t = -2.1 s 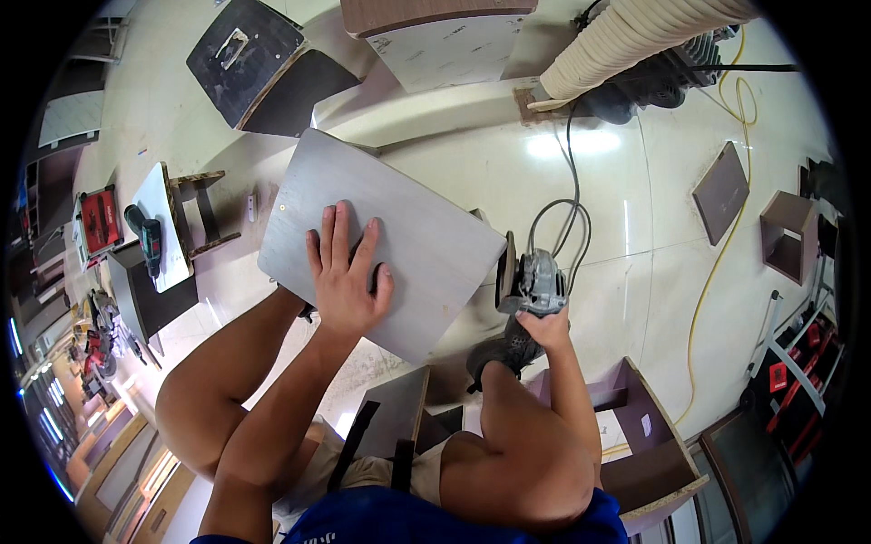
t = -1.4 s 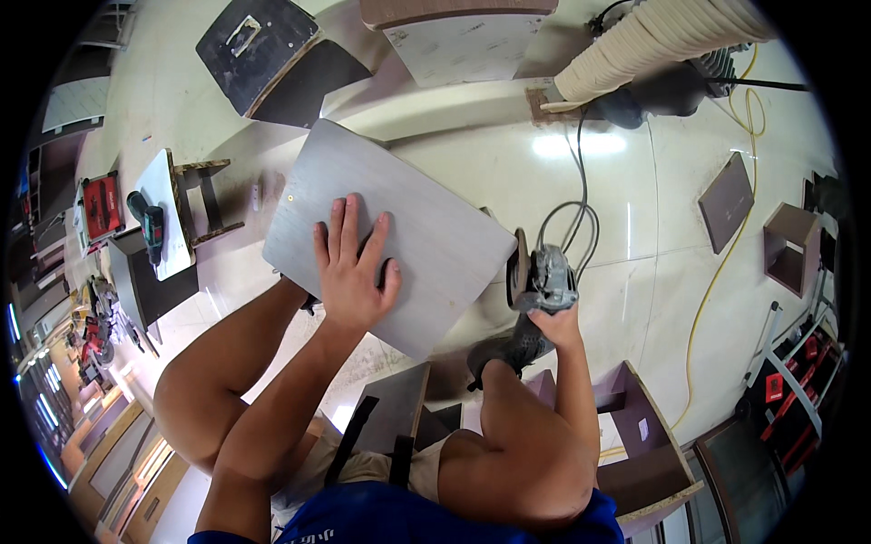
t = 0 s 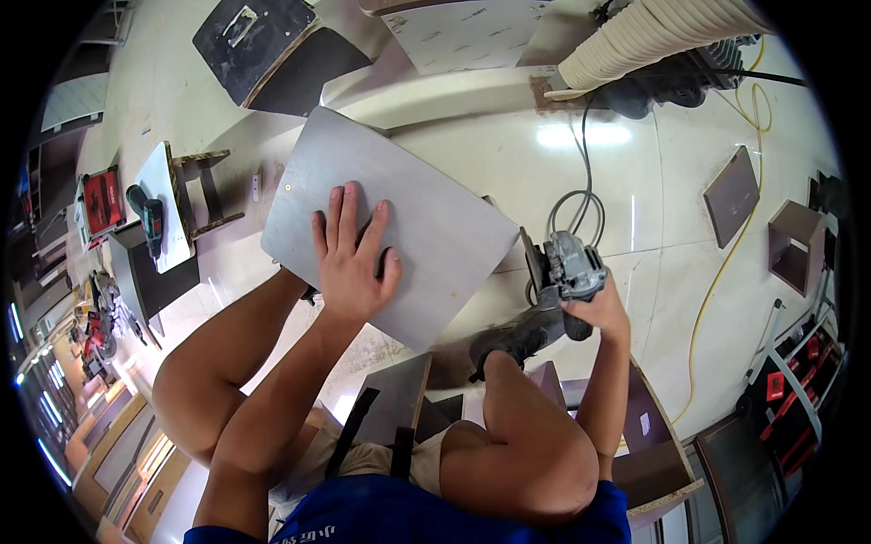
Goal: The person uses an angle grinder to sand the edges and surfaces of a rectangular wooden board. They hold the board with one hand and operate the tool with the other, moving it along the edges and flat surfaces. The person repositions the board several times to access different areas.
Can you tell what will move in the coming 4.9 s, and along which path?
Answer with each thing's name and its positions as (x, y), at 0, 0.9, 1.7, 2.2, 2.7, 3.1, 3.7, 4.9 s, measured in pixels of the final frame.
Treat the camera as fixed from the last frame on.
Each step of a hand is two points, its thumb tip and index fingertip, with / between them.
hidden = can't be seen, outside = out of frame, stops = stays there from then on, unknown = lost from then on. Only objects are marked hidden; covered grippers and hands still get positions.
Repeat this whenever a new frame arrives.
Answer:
angle grinder: (572, 276) (519, 292) (532, 288) (536, 289) (535, 290) (555, 287) (564, 282) (566, 258)
right hand: (563, 303)/(567, 272) (499, 312)/(514, 285) (498, 300)/(513, 276) (506, 300)/(520, 271) (503, 297)/(528, 262) (527, 302)/(544, 272) (548, 303)/(554, 275) (562, 288)/(563, 253)

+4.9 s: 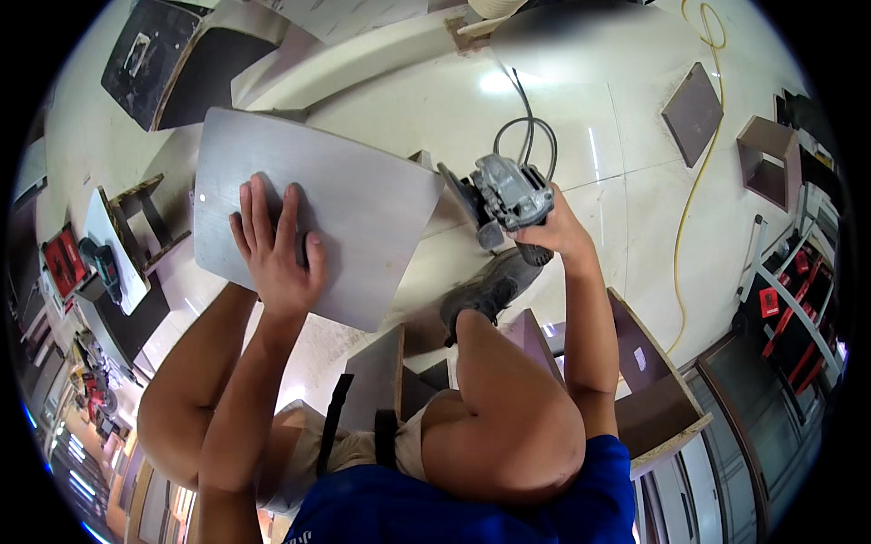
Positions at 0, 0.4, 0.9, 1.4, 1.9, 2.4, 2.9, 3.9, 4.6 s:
angle grinder: (514, 201) (517, 202) (520, 201) (495, 237) (502, 230) (507, 225) (510, 224) (522, 202) (526, 205)
right hand: (516, 235)/(511, 196) (523, 234)/(515, 194) (526, 230)/(516, 194) (484, 267)/(486, 242) (474, 263)/(482, 232) (482, 261)/(486, 232) (488, 258)/(493, 234) (522, 232)/(521, 203) (528, 235)/(522, 202)

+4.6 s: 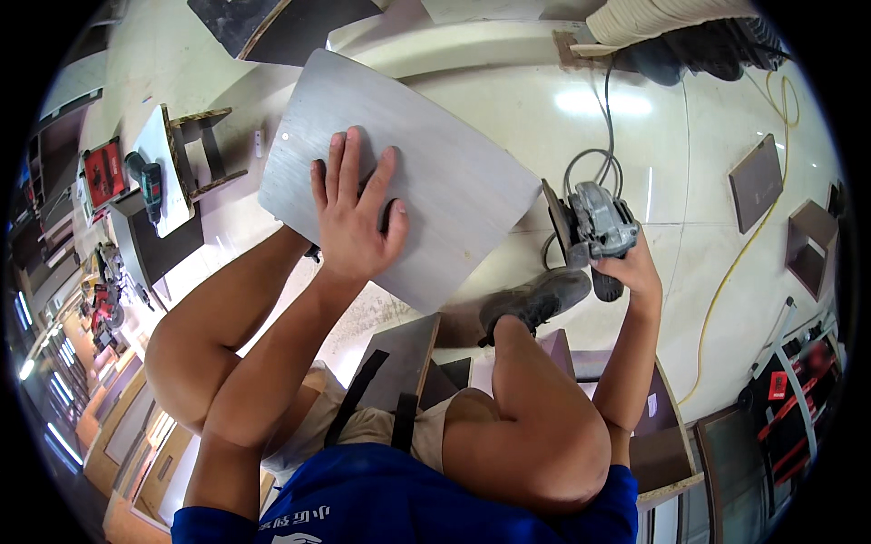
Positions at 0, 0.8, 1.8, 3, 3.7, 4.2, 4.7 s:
angle grinder: (599, 228) (555, 235) (549, 253) (655, 257) (648, 383) (506, 350) (566, 439)
light gray wooden stool: (395, 177) (409, 185) (406, 184) (400, 192) (410, 142) (409, 174) (340, 306)
left hand: (395, 203)/(391, 151) (392, 198)/(386, 146) (396, 203)/(388, 150) (406, 193)/(397, 143) (341, 145)/(296, 124) (323, 186)/(310, 198) (460, 429)/(468, 409)
right hand: (594, 257)/(596, 225) (534, 266)/(545, 238) (531, 274)/(543, 248) (634, 279)/(641, 248) (667, 387)/(676, 359) (502, 338)/(511, 325) (594, 449)/(603, 416)

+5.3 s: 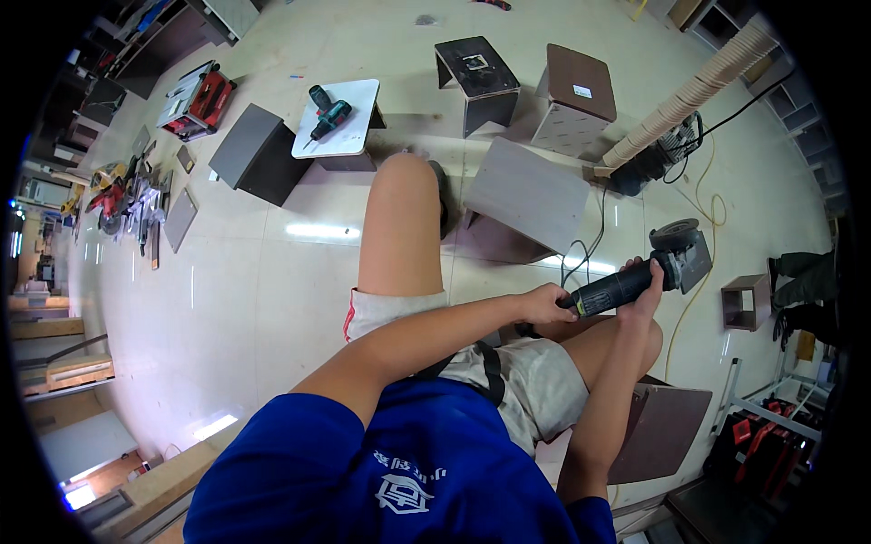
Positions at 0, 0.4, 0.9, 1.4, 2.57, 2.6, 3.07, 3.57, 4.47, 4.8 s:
angle grinder: (640, 280) (640, 270) (643, 274) (650, 276) (658, 285) (659, 285) (664, 291) (630, 260) (593, 255) (593, 243)
dark gray wooden stool: (255, 152) (255, 152) (255, 152) (255, 152) (255, 152) (255, 152) (255, 152) (255, 152) (255, 151) (253, 181)
left hand: (575, 318)/(572, 316) (589, 299)/(580, 304) (583, 305)/(582, 305) (589, 315)/(588, 309) (632, 444)/(644, 436) (631, 435)/(642, 427) (379, 240)/(379, 236) (321, 299)/(313, 305) (240, 189)/(248, 200) (253, 220)/(258, 228)
right hand: (655, 262)/(646, 259) (658, 252)/(653, 250) (668, 256)/(652, 254) (676, 265)/(659, 256) (688, 283)/(674, 266) (688, 283)/(674, 266) (687, 280)/(674, 268) (658, 239)/(642, 241) (603, 222)/(595, 238) (610, 218)/(601, 232)

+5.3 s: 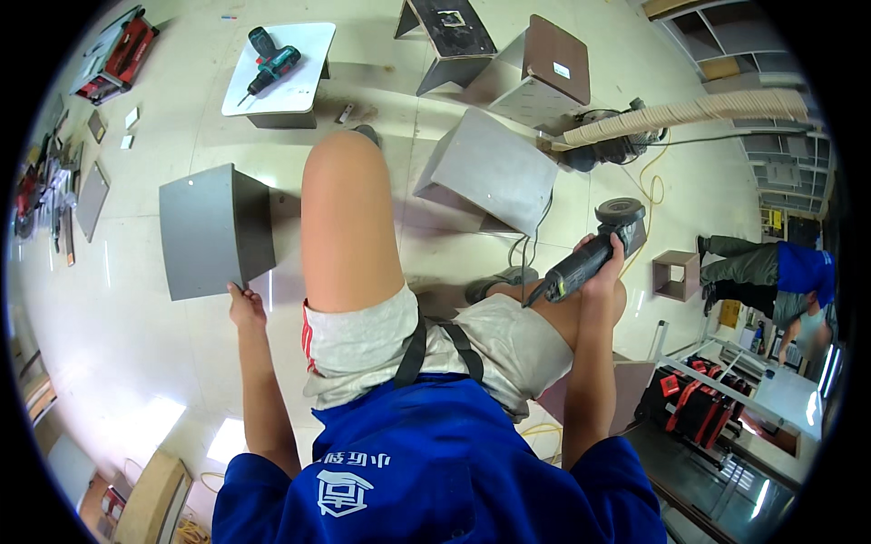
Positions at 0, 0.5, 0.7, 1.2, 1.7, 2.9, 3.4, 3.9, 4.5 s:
angle grinder: (592, 256) (637, 256) (636, 260) (624, 239) (623, 197) (626, 179) (623, 176) (624, 185) (621, 188)
dark gray wooden stool: (208, 231) (227, 258) (227, 258) hidden hidden hidden hidden hidden hidden
left hand: (229, 281)/(241, 282) (297, 233)/(309, 221) (371, 210)/(362, 169) (508, 276)/(505, 268) (509, 244)/(507, 235) (572, 325)/(580, 300) (554, 396)/(564, 366) (572, 381)/(586, 357) (570, 386)/(584, 361)
right hand: (615, 231)/(598, 234) (665, 242)/(648, 236) (665, 247)/(649, 240) (645, 235)/(631, 230) (641, 192)/(617, 187) (639, 179)/(622, 177) (637, 178)/(616, 181) (638, 184)/(618, 188) (635, 183)/(618, 188)

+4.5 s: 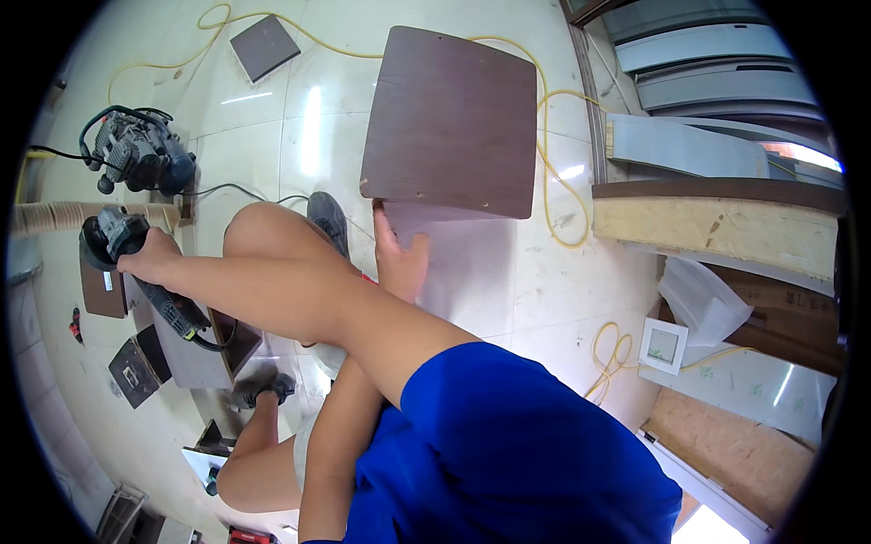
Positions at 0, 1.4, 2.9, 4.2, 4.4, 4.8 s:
angle grinder: (142, 264) (159, 305) (188, 402) (200, 416) (188, 417) (181, 396)
large brown wooden stool: (452, 125) (432, 116) (421, 110) (444, 90) (440, 107) (440, 107)
left hand: (418, 233)/(384, 195) (235, 372)/(206, 366) (227, 398)/(202, 396) (223, 403)/(224, 400) (222, 401)/(215, 406) (234, 405)/(196, 411)
right hand: (124, 271)/(147, 248) (146, 305)/(158, 265) (428, 216)/(449, 184) (406, 152)/(404, 148) (309, 219)/(290, 171) (219, 422)/(197, 403)

